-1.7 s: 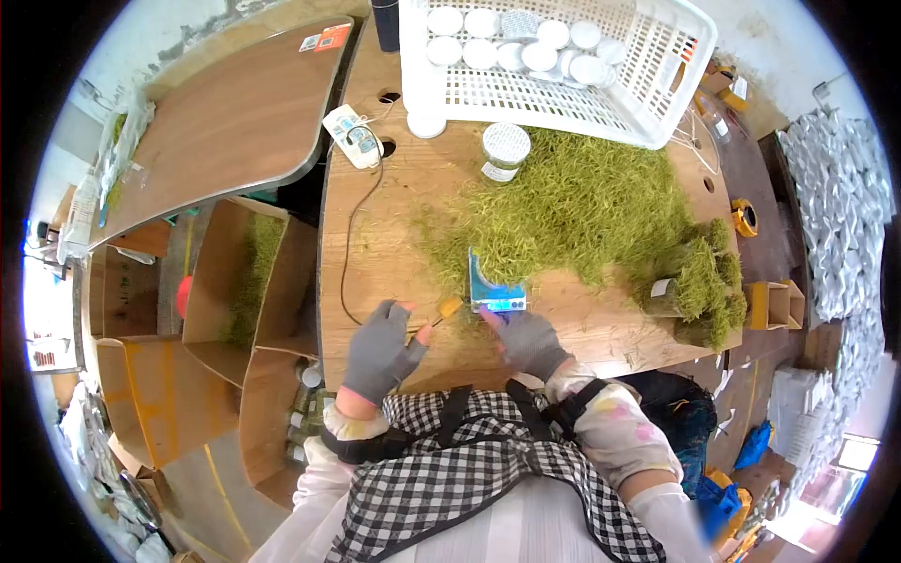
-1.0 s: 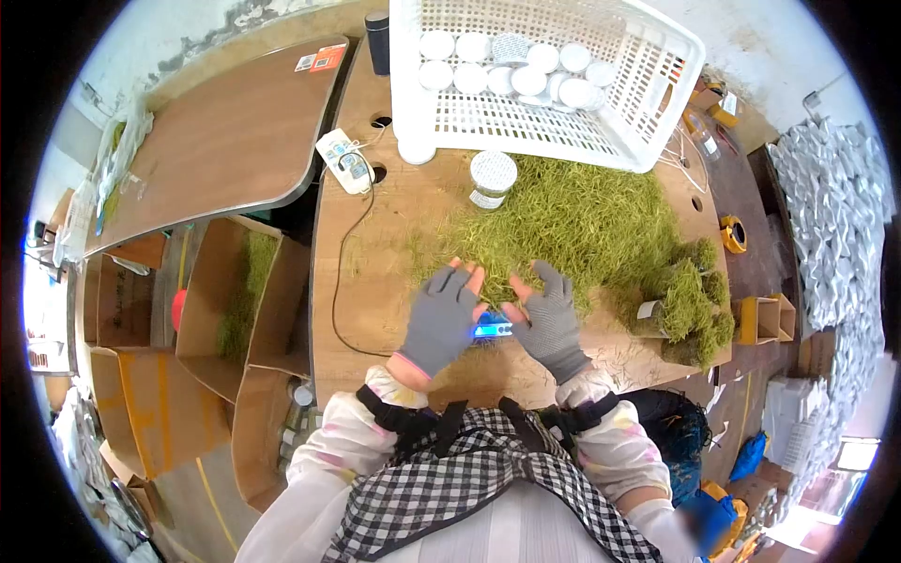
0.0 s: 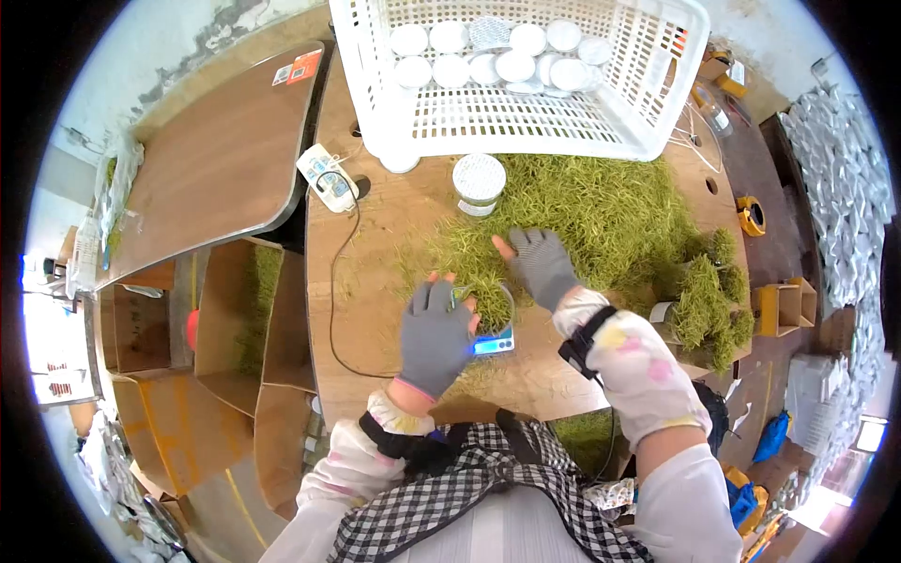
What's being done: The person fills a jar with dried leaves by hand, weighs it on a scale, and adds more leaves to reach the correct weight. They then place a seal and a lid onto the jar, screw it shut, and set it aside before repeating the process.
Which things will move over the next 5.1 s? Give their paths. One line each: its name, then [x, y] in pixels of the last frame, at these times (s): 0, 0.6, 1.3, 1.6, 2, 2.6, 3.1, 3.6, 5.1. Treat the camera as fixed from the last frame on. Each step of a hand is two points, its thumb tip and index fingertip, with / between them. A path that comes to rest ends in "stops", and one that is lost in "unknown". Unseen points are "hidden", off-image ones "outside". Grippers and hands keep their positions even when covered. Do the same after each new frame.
tuft of dried green leaves: hidden hidden hidden [576, 280] [487, 299] hidden hidden hidden hidden
left hand: [470, 316]/[469, 299] [471, 317]/[468, 298] [472, 317]/[469, 300] [472, 317]/[467, 300] [472, 319]/[462, 291] [480, 325]/[481, 300] [463, 337]/[451, 299] [403, 357]/[393, 334] [395, 193]/[398, 163]
right hand: [526, 253]/[504, 230] [550, 275]/[542, 267] [550, 293]/[578, 266] [569, 287]/[586, 280] [503, 310]/[508, 289] [513, 319]/[514, 301] [528, 316]/[533, 296] [524, 344]/[526, 341] [536, 299]/[538, 273]

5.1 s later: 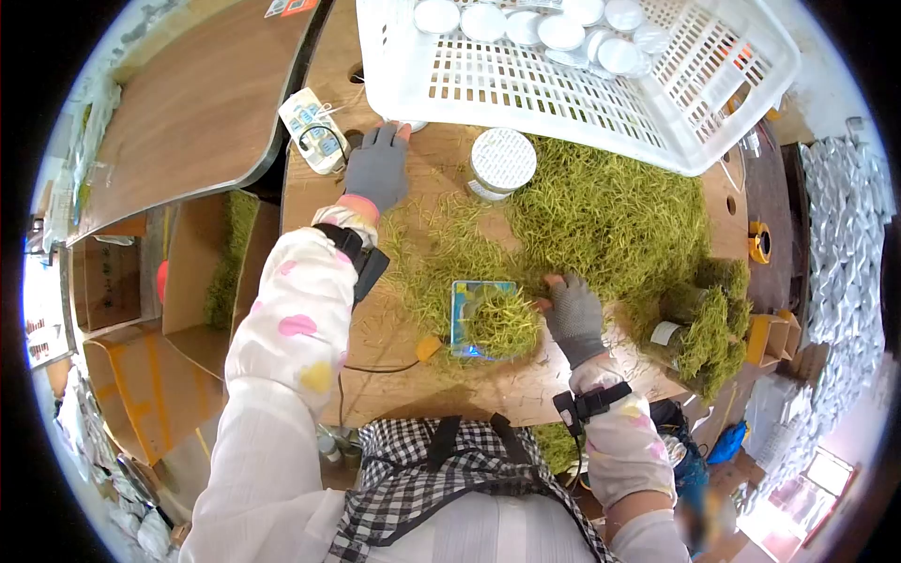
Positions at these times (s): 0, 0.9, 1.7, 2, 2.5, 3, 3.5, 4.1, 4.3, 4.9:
round lid with white seal: [407, 122] [380, 272] [341, 373] [409, 470] [591, 420] [600, 389] [592, 398] [539, 373] [544, 387] [544, 387]
left hand: [396, 159]/[405, 122] [399, 299]/[387, 292] [335, 351]/[329, 354] [414, 396]/[392, 378] [512, 415]/[488, 370] [500, 344]/[515, 322] [482, 305]/[478, 275] [446, 355]/[421, 306] [452, 366]/[426, 315] [494, 357]/[491, 324]
right hand: [543, 302]/[549, 274] [532, 267]/[539, 255] [545, 357]/[563, 320] [484, 438]/[542, 395] [557, 397]/[604, 326] [588, 370]/[595, 338] [584, 381]/[586, 348] [515, 370]/[555, 331] [523, 362]/[573, 326] [514, 356]/[522, 326]

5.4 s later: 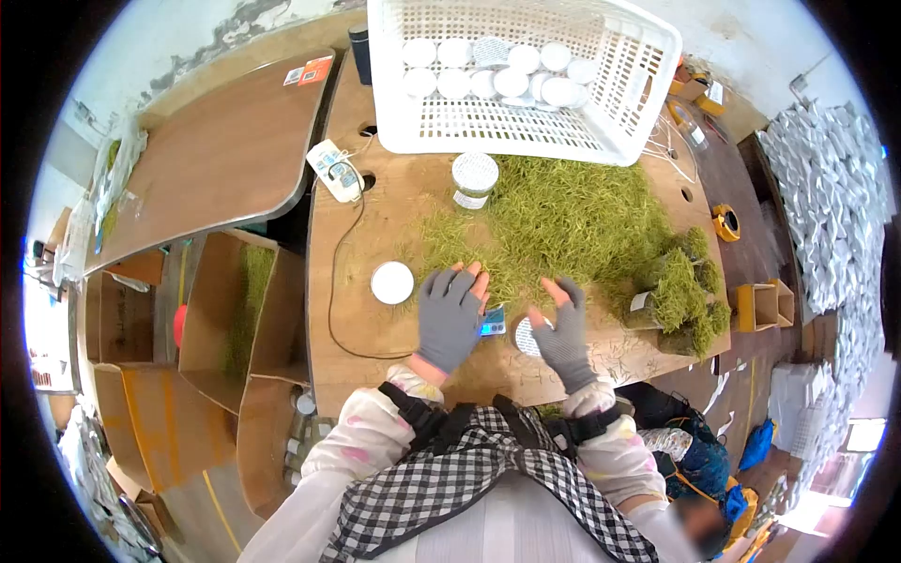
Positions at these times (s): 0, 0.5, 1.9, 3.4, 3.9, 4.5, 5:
clear labelled jar of dried leaves: [494, 290] [490, 289] [477, 293] [466, 299] [469, 289] [478, 317] [514, 320]
round lid with white seal: [531, 336] [533, 311] [468, 277] [469, 291] [501, 277] [537, 311] [590, 313]
left hand: [483, 295]/[486, 271] [488, 307]/[485, 272] [476, 309]/[465, 287] [422, 289]/[422, 286] [408, 279]/[420, 265] [468, 374]/[410, 311] [520, 387]/[483, 334]
right hand: [526, 313]/[547, 278] [523, 321]/[544, 295] [471, 292]/[474, 248] [471, 299]/[471, 254] [491, 275]/[491, 221] [556, 244]/[496, 225] [580, 238]/[513, 244]

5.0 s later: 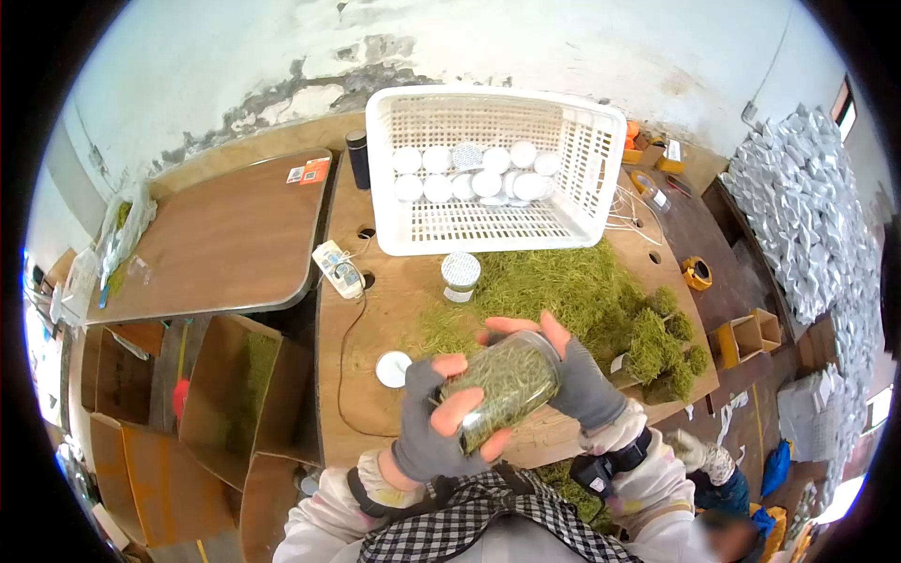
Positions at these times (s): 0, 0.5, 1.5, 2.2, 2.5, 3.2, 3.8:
clear labelled jar of dried leaves: [500, 384] [491, 375] [450, 371] [444, 379] [466, 385] hidden hidden
clear labelled jar of dried leaves: [672, 384] [672, 384] [672, 384] [672, 384] [672, 384] [672, 384] [651, 395]
round lid with white seal: [541, 358] [530, 361] [498, 361] [478, 364] [502, 369] hidden hidden
left hand: [504, 423]/[471, 379] [448, 356]/[472, 351] [426, 360]/[414, 341] [408, 363]/[424, 351] [427, 369]/[432, 364] [333, 508]/[311, 496] [398, 449]/[378, 426]
right hand: [537, 312]/[490, 323] [532, 353]/[514, 322] [497, 360]/[494, 329] [505, 367]/[503, 315] [497, 361]/[482, 332] [607, 436]/[624, 430] [634, 399]/[676, 390]

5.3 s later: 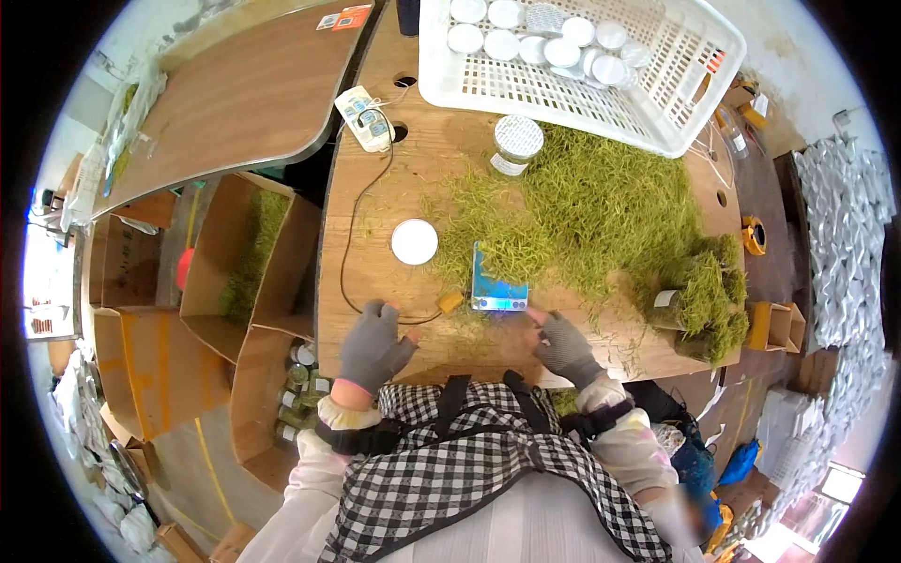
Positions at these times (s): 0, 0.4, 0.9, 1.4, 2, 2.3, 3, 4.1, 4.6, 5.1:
tuft of dried green leaves: hidden hidden hidden hidden hidden [583, 208] [525, 239] hidden hidden hidden
left hand: [413, 331]/[393, 303] [423, 332]/[400, 303] [508, 270]/[505, 231] [505, 268]/[503, 240] [511, 276]/[496, 230] [496, 288]/[480, 243] [499, 293]/[474, 243] [490, 298]/[458, 225] [510, 279]/[510, 242] [510, 274]/[510, 245]
right hand: [530, 338]/[528, 313] [563, 329]/[572, 299] [526, 273]/[537, 236] [537, 269]/[543, 246] [585, 285]/[596, 276] [576, 227]/[575, 221] [539, 247]/[544, 228] [563, 296]/[590, 243] [525, 271]/[530, 242] [522, 256]/[523, 220]

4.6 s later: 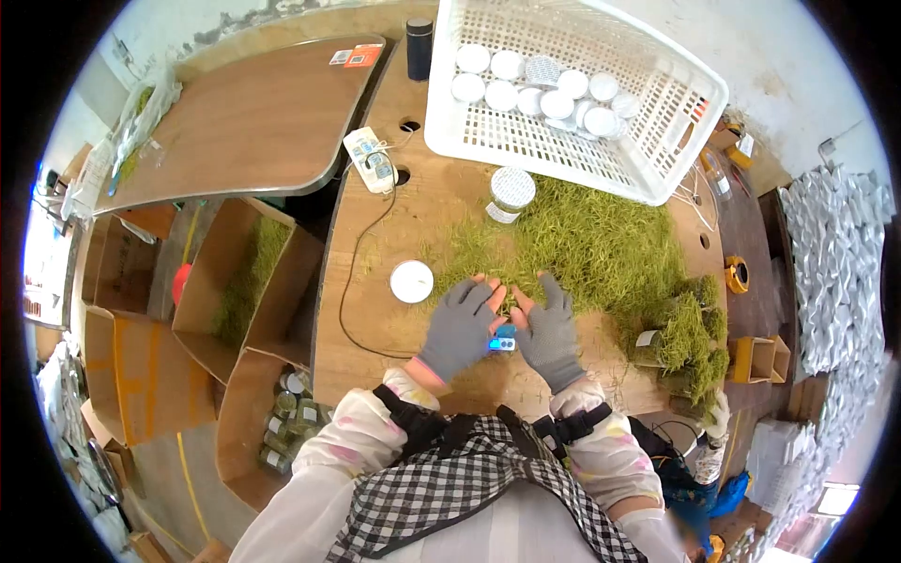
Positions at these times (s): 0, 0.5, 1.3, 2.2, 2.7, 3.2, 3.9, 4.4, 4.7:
clear labelled jar of dried leaves: [507, 303] [507, 303] [507, 303] [507, 303] [485, 304] [481, 301] [476, 315] [483, 298] [482, 313]
round lid with white seal: [411, 281] [411, 281] [416, 280] [555, 270] [500, 289] [498, 293] [496, 304] [543, 287] [547, 310]
left hand: [500, 319]/[501, 285] [500, 314]/[502, 288] [417, 300]/[415, 284] [477, 324]/[462, 300] [496, 307]/[486, 303] [486, 313]/[472, 277] [454, 297]/[446, 280] [452, 297]/[437, 269] [471, 320]/[444, 272]
right hand: [514, 312]/[519, 286] [511, 298]/[514, 265] [513, 296]/[510, 279] [531, 270]/[557, 241] [481, 304]/[489, 256] [477, 320]/[490, 258] [485, 318]/[495, 264] [516, 294]/[526, 229] [552, 284]/[535, 248]

